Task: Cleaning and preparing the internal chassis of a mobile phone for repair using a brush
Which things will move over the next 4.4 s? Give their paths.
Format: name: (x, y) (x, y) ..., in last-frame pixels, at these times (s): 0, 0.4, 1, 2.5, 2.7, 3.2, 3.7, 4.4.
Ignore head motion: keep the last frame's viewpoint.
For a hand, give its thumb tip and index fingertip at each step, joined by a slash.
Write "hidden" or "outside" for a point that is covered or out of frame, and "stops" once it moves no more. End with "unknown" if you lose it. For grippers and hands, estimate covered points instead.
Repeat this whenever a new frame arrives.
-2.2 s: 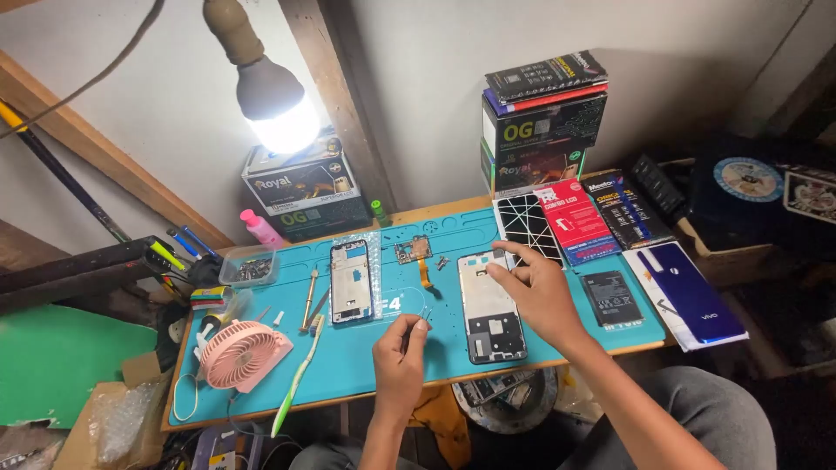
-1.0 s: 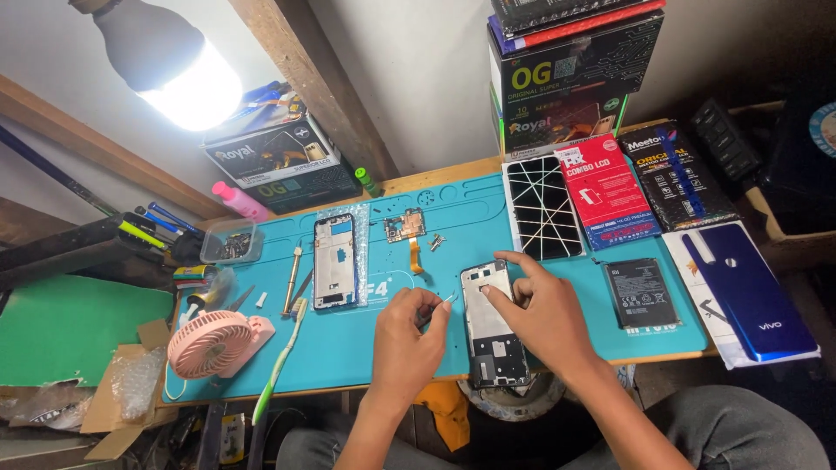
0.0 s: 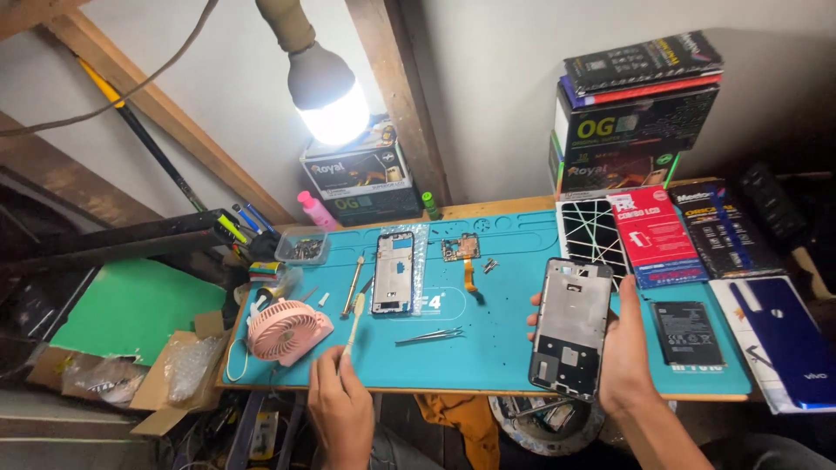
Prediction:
silver and black phone chassis: (571, 328) (555, 314) (596, 301) (623, 311) (565, 331) (563, 333) (577, 331) (572, 329)
green and white toothbrush: (349, 347) (499, 299) (508, 365) (554, 406) (524, 332) (539, 320) (547, 336) (567, 362)
left hand: (343, 357)/(346, 350) (505, 306)/(509, 280) (509, 373)/(513, 352) (538, 423)/(555, 398) (517, 347)/(519, 315) (543, 326)/(543, 305) (543, 354)/(549, 326) (562, 376)/(569, 354)
right hand: (632, 274)/(542, 289) (598, 257)/(525, 266) (657, 258)/(579, 241) (706, 286)/(621, 251) (618, 280)/(536, 272) (605, 278)/(531, 276) (632, 282)/(552, 270) (622, 276)/(544, 271)

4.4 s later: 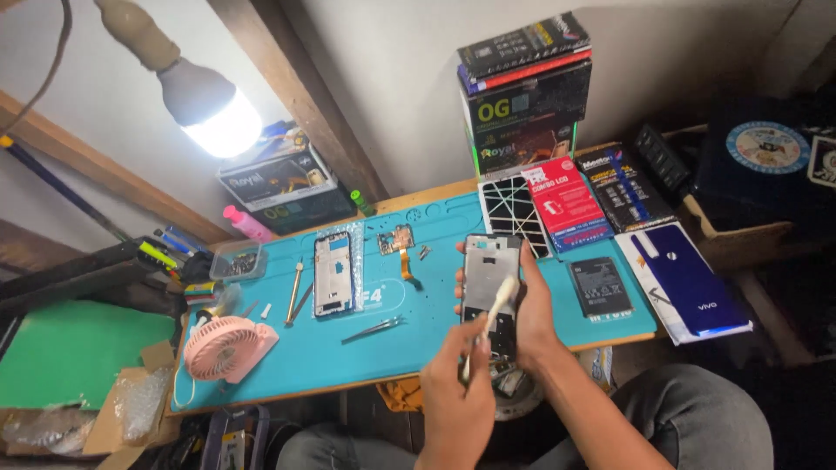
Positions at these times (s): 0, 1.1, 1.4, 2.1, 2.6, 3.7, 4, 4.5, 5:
silver and black phone chassis: (490, 296) (502, 290) (509, 285) (505, 293) (490, 289) (475, 302) stops
green and white toothbrush: (486, 328) (466, 330) (499, 352) (325, 343) (312, 345) stops
metal tweezers: (374, 330) (374, 330) (374, 330) (374, 330) (374, 330) (408, 340) (415, 328) (429, 312) (430, 300)
left hand: (483, 341)/(490, 320) (464, 342)/(464, 317) (489, 358)/(494, 340) (322, 349)/(328, 335) (331, 343)/(326, 323) (416, 337)/(430, 331) (429, 321)/(439, 324) (443, 304)/(441, 317) (441, 294)/(441, 301)
right hand: (525, 241)/(459, 247) (542, 236)/(474, 243) (564, 243)/(493, 234) (553, 242)/(487, 251) (488, 266)/(486, 256) (471, 285)/(490, 246) (471, 285)/(485, 246) (472, 289)/(476, 246) (477, 292)/(479, 253)

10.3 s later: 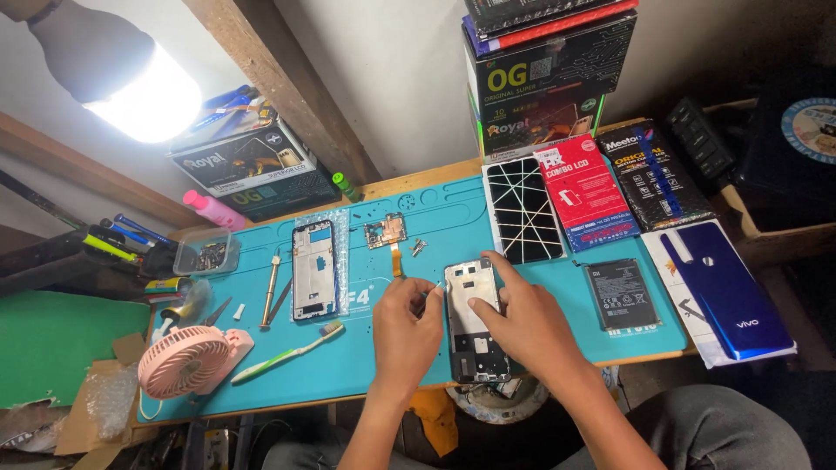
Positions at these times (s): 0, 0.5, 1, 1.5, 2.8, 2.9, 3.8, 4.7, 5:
metal tweezers: (423, 299) (420, 307) (424, 302) (422, 339) (422, 341) (422, 338) (421, 339) (423, 339) (425, 365)
left hand: (438, 289)/(438, 298) (429, 297)/(436, 304) (437, 293)/(441, 300) (442, 326)/(442, 341) (436, 338)/(440, 342) (434, 335)/(437, 337) (434, 336)/(439, 339) (439, 331)/(436, 338) (443, 361)/(440, 370)

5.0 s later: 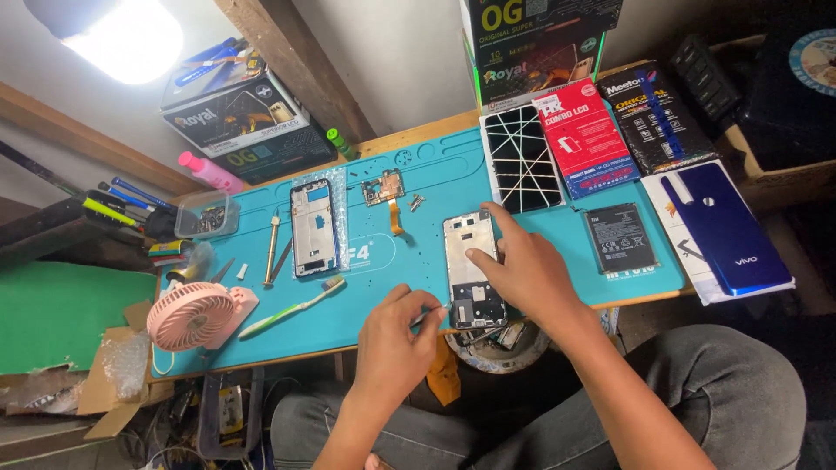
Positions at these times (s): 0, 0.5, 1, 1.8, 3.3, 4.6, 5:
metal tweezers: (425, 315) (423, 285) (423, 326) (420, 311) (423, 263) (428, 237) (430, 234)
left hand: (442, 310)/(439, 319) (439, 280)/(438, 281) (444, 318)/(442, 325) (436, 305)/(438, 313) (437, 253)/(437, 260) (445, 225)/(443, 237) (448, 222)/(446, 235)

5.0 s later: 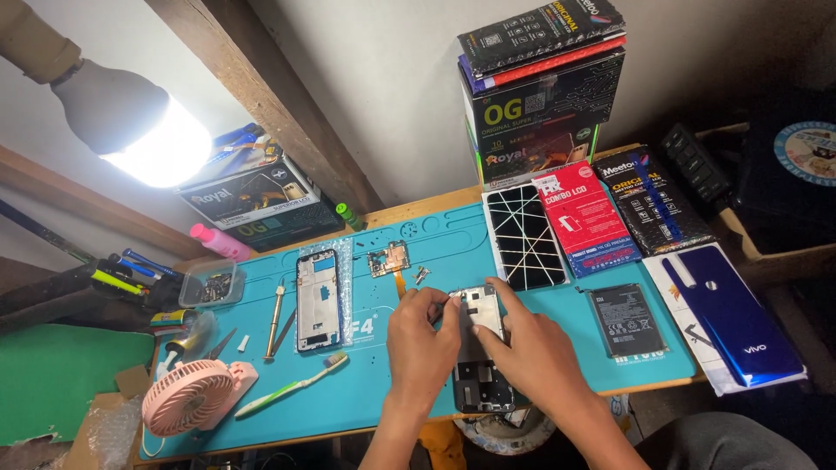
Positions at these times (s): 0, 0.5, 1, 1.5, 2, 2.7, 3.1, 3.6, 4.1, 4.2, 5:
silver and black phone chassis: (481, 349) (480, 348) (481, 350) (473, 346) (467, 350) (479, 377) stops
metal tweezers: (438, 311) (435, 312) (433, 313) (412, 295) (403, 306) (411, 313) (405, 314) (412, 310) (400, 307) (408, 308) (411, 301)
left hand: (455, 300)/(453, 312) (453, 299)/(451, 309) (448, 300)/(447, 314) (427, 295)/(431, 283) (415, 311)/(423, 344) (425, 320)/(423, 359) (415, 322)/(419, 363) (429, 309)/(426, 346) (413, 307)/(434, 321) (418, 313)/(435, 317) (412, 311)/(437, 314)
right hand: (476, 330)/(485, 277) (477, 331)/(486, 278) (478, 332)/(487, 279) (472, 326)/(465, 269) (471, 344)/(464, 280) stops

